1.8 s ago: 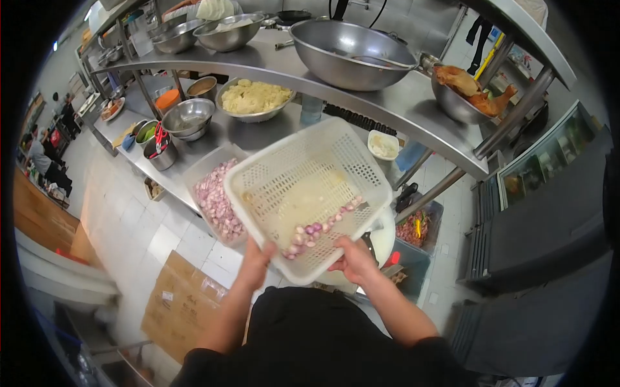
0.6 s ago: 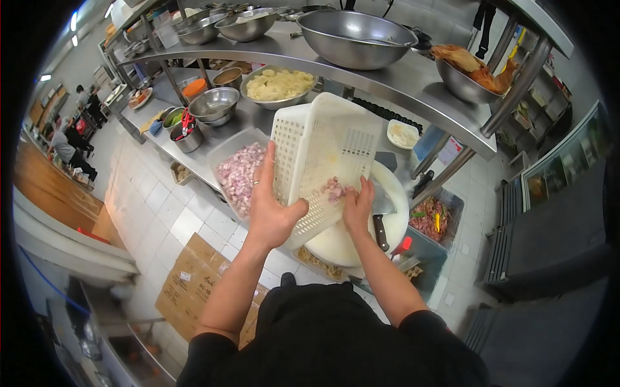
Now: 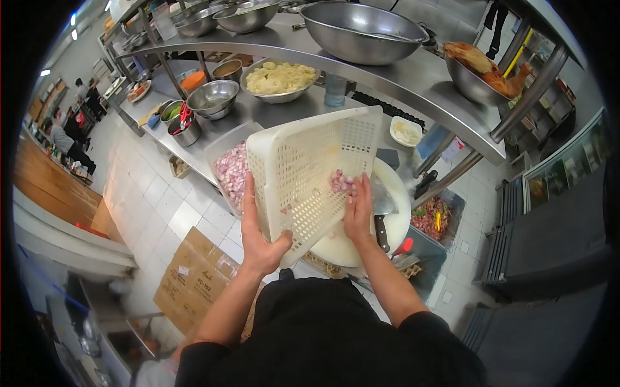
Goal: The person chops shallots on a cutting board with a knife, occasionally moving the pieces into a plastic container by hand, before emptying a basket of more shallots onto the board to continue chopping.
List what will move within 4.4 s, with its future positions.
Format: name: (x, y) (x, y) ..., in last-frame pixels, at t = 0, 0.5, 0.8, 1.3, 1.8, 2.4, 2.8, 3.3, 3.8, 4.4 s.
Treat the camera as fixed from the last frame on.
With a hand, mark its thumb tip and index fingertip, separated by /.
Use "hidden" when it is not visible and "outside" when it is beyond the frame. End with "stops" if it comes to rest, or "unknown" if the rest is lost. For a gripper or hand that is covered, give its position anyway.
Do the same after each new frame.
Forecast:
white perforated plastic basket: (312, 179) (309, 177) (315, 177) (314, 171) (297, 177) (246, 165) (194, 212) (165, 238) (155, 271) (221, 335)
bunch of peeled shallots: (343, 184) (336, 195) (337, 197) (337, 199) stops
left hand: (285, 236)/(253, 173) (281, 239)/(250, 178) (284, 240)/(258, 180) (281, 238)/(256, 179) (263, 241)/(236, 189) (224, 240)/(207, 216) (181, 277)/(180, 257) (163, 283)/(165, 271) (165, 323)/(159, 303) (229, 378)/(207, 352)
right hand: (351, 196)/(356, 179) (333, 195)/(329, 176) (333, 195)/(334, 180) (334, 195)/(332, 183) (355, 196)/(353, 182) (367, 143)/(367, 138) (351, 143)/(355, 141) (358, 174)/(358, 170) (189, 290)/(180, 283) (235, 306)/(230, 299)

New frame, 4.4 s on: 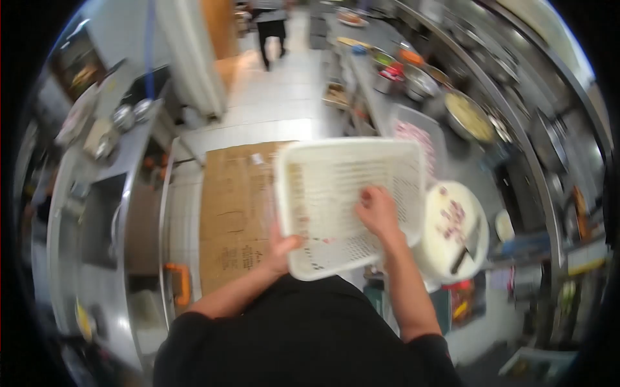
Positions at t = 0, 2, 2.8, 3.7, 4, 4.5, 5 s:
white perforated plastic basket: (349, 205) (103, 232) hidden hidden hidden hidden hidden
bunch of peeled shallots: (452, 219) (452, 219) (452, 219) (452, 219) (456, 227) (466, 235) (465, 226)
left hand: (300, 244)/(306, 208) (116, 247)/(105, 246) (360, 233)/(364, 244) (442, 234)/(459, 192) (447, 236)/(472, 205) (464, 250)/(478, 220) (454, 235)/(467, 215)
right hand: (363, 203)/(364, 195) (193, 230)/(193, 231) (348, 251)/(357, 240) (453, 262)/(469, 258) (465, 258)/(476, 256) (475, 260)/(479, 258) (476, 266)/(480, 263)

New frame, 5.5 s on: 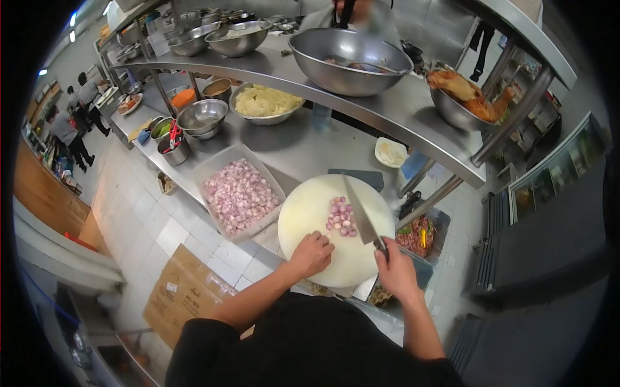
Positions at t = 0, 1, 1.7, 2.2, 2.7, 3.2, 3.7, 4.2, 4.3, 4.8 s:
black-handled kitchen knife: (364, 223) (313, 259) (311, 262) (320, 257) (320, 256) (336, 250) (346, 254) (330, 251) (330, 250) (325, 249)
left hand: (327, 254)/(329, 250) (311, 262)/(314, 257) (311, 263)/(313, 261) (312, 261)/(314, 259) (311, 260)/(314, 258) (316, 237)/(315, 232) (320, 228)/(321, 220) (311, 254)/(312, 249) stops
right hand: (376, 254)/(382, 240) (342, 279)/(353, 272) (343, 279)/(353, 273) (342, 278)/(352, 272) (343, 277)/(352, 273) (349, 271)/(358, 269) (359, 271)/(367, 269) (344, 272)/(353, 269) stops

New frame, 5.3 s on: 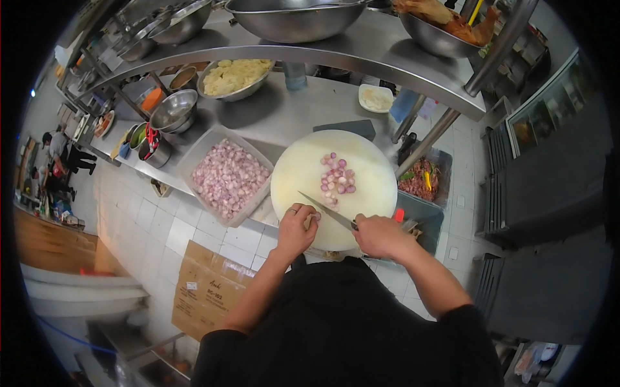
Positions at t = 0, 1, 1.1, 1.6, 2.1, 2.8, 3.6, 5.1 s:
black-handled kitchen knife: (331, 213) (327, 216) (323, 215) (339, 202) (331, 214) (327, 218) (332, 233) (329, 214)
left hand: (315, 217)/(314, 213) (313, 220)/(313, 217) (313, 220)/(313, 218) (316, 217)/(313, 213) (316, 218)/(316, 215) (313, 221)/(315, 217) (332, 189)/(333, 179) (327, 226)/(327, 221)
right hand: (357, 231)/(366, 226) (351, 232)/(357, 227) (351, 233)/(357, 228) (358, 224)/(367, 220) (354, 234)/(362, 228) (350, 236)/(359, 232) (349, 244)/(358, 241) (352, 234)/(361, 229)

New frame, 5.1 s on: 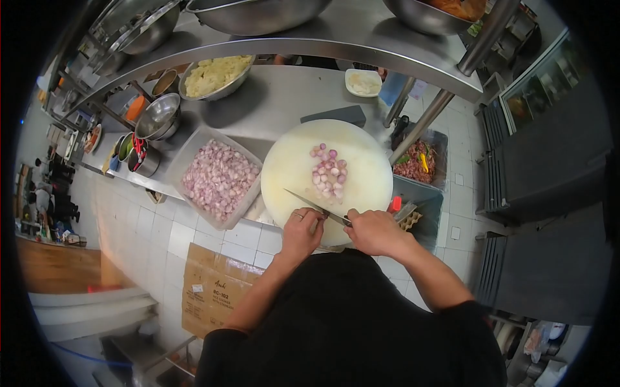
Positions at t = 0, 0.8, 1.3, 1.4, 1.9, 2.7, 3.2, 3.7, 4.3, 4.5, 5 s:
black-handled kitchen knife: (323, 210) (327, 217) (325, 217) (323, 216) (327, 216) (324, 212) (325, 213) (325, 212) (334, 216) (326, 235) (335, 205)
left hand: (321, 222)/(321, 217) (316, 224)/(318, 219) (315, 224)/(317, 219) (315, 223)/(317, 219) (316, 222)/(317, 217) (318, 216)/(319, 214) (316, 217)/(318, 215) (314, 218)/(316, 215) (312, 191)/(310, 188) (326, 177)/(325, 172) (314, 215)/(312, 214)
right hand: (348, 229)/(357, 222) (350, 234)/(360, 228) (362, 238)/(362, 232) (358, 237)/(361, 230) (355, 231)/(360, 226) (358, 231)/(362, 225) (352, 232)/(359, 227) (349, 231)/(358, 227) (350, 230)/(361, 226) (342, 245)/(352, 239) (359, 228)/(359, 221)

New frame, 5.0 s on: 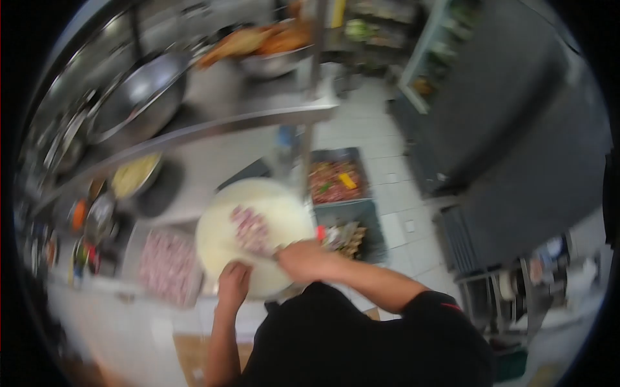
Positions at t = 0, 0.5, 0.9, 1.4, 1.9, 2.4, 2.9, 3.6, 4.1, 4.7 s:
black-handled kitchen knife: (262, 255) (247, 267) (249, 269) (247, 269) (246, 269) (245, 270) (260, 269) (254, 259) (246, 266) (244, 265)
left hand: (249, 270)/(248, 270) (244, 273)/(247, 271) (244, 274)/(246, 273) (243, 275)/(244, 272) (242, 276)/(244, 271) (242, 277)/(245, 272) (235, 238)/(233, 233) (247, 270)/(247, 268) (243, 272)/(243, 271) (243, 273)/(243, 271)
right hand: (289, 267)/(288, 260) (288, 279)/(287, 276) (290, 283)/(287, 277) (287, 284)/(283, 278) (282, 283)/(280, 276) (281, 283)/(280, 276) (276, 278)/(285, 272) (284, 273)/(282, 266) (279, 273)/(278, 269) (278, 275)/(276, 270)

